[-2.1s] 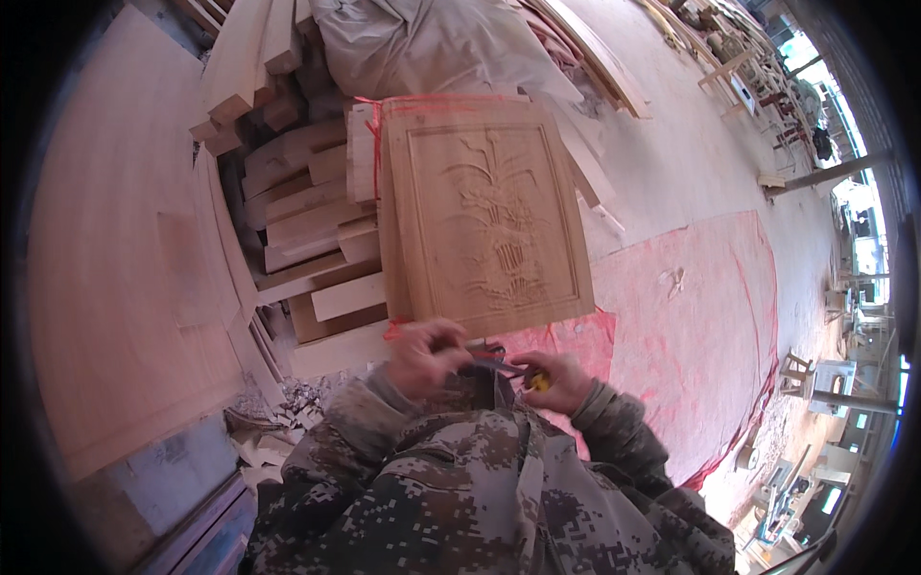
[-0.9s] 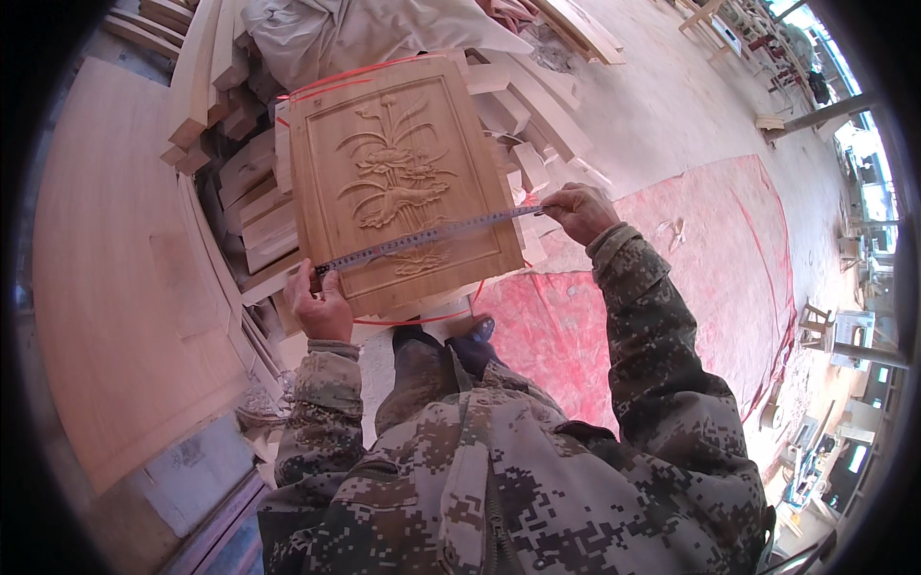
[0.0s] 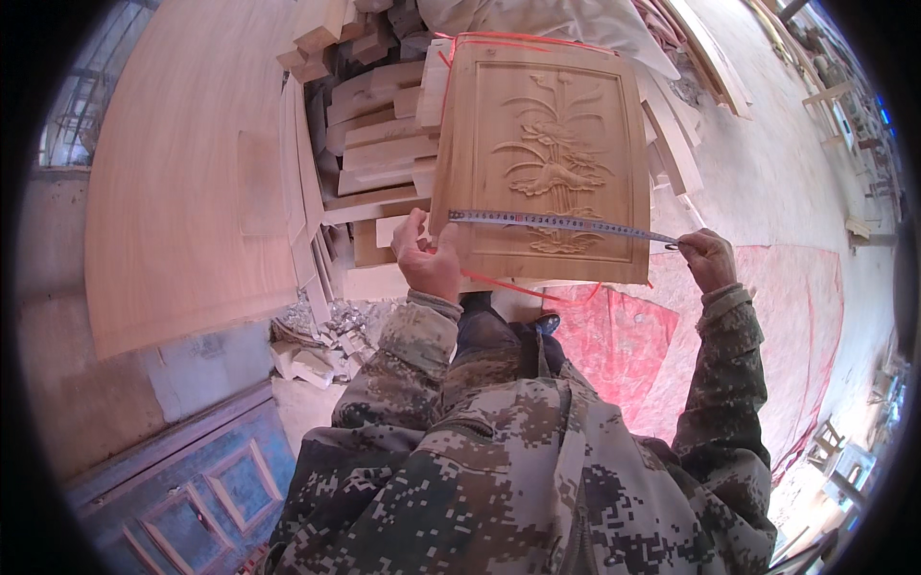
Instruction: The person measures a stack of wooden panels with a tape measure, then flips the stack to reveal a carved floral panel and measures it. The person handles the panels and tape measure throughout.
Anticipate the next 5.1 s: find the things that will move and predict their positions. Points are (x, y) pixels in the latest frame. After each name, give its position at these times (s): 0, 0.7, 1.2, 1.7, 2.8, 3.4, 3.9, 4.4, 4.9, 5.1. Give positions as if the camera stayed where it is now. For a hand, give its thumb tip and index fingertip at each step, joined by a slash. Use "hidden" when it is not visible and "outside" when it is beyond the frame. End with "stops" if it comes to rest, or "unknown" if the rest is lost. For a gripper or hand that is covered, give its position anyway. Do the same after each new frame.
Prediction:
tape measure with metal blade: (570, 223) (532, 213) (528, 211) (530, 212) (538, 210) (532, 201) stops
left hand: (451, 227)/(421, 209) (467, 221)/(450, 210) (474, 218)/(442, 212) (470, 224)/(442, 214) (456, 228)/(450, 234) (454, 215)/(447, 242) (454, 212)/(443, 235) (452, 211)/(445, 235) (452, 205)/(439, 229) (453, 205)/(445, 227)
right hand: (683, 246)/(680, 246) (655, 231)/(654, 229) (653, 229)/(652, 226) (658, 233)/(651, 228) (657, 232)/(654, 228) (653, 227)/(652, 226) stops

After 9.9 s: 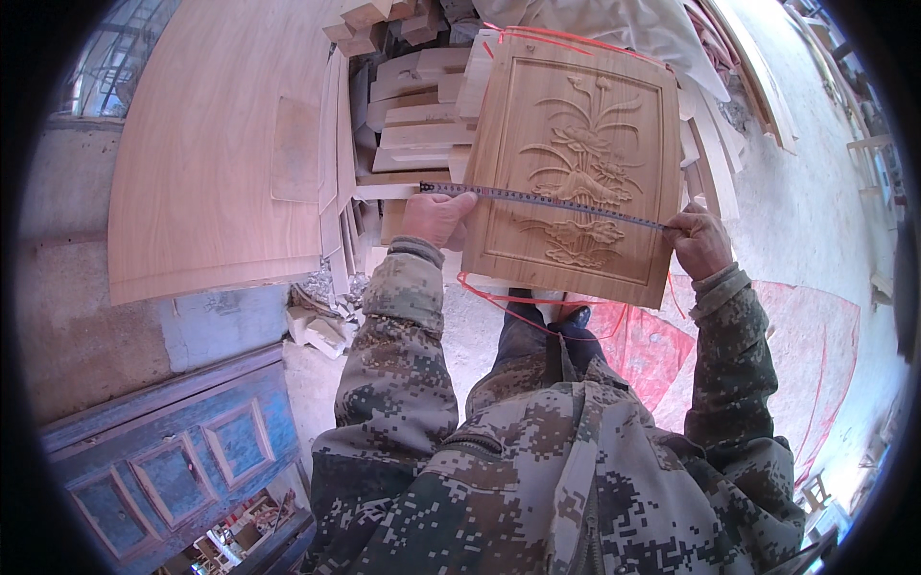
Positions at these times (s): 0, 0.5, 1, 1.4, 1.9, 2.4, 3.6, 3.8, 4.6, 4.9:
tape measure with metal blade: (554, 203) (553, 202) (554, 202) (554, 203) (554, 203) (553, 202) (553, 202) (553, 203) (561, 172) (559, 196)

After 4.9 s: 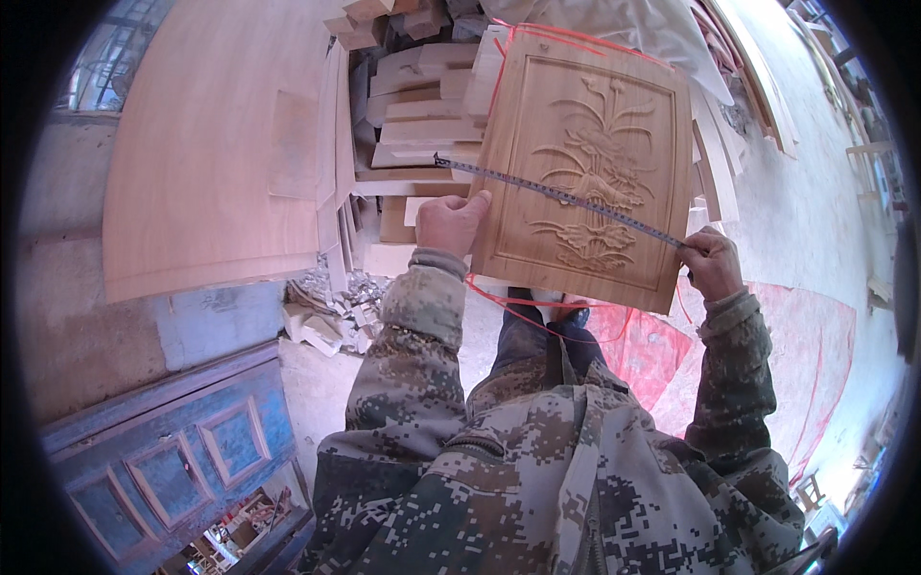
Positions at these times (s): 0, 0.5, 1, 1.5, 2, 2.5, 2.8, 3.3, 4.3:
tape measure with metal blade: (567, 197) (606, 219) (602, 213) (602, 213) (606, 213) (605, 212) (605, 212) (597, 189) (567, 213)
left hand: (482, 198)/(473, 213) (469, 193)/(460, 183) (484, 202)/(472, 187) (485, 202)/(474, 188) (485, 201)/(473, 185) (487, 201)/(473, 181) (484, 212)/(463, 185) (484, 202)/(477, 196) (484, 210)/(480, 211)
right hand: (683, 250)/(683, 253) (720, 261)/(719, 262) (723, 251)/(723, 252) (723, 252)/(722, 252) (728, 249)/(726, 252) (728, 250)/(726, 253) (728, 250)/(727, 254) (711, 244)/(711, 249) (689, 251)/(687, 252)

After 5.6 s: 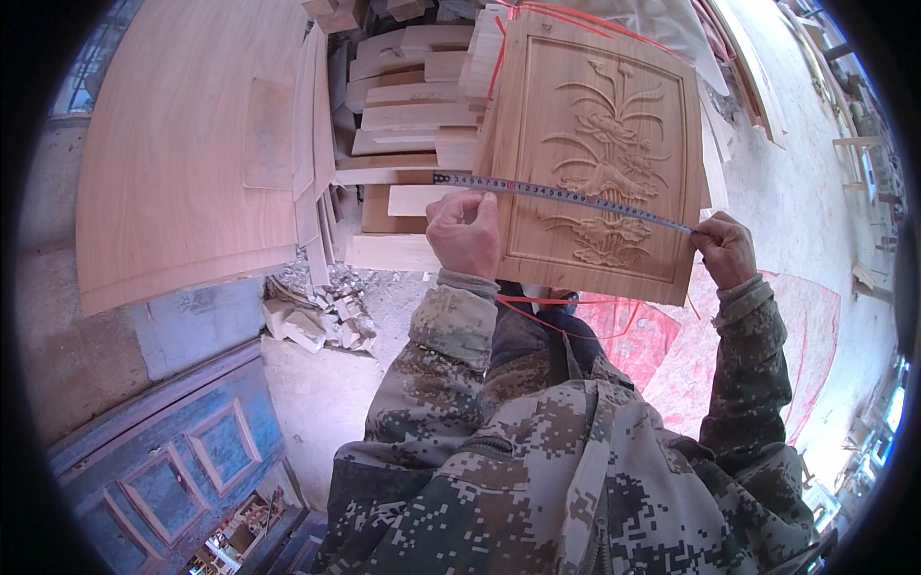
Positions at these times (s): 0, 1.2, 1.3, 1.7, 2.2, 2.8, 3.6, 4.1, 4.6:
left hand: (487, 195)/(485, 199) (483, 191)/(479, 174) (482, 191)/(479, 176) (484, 192)/(480, 181) (488, 195)/(483, 185) (490, 197)/(425, 163) (493, 188)/(424, 172) stops

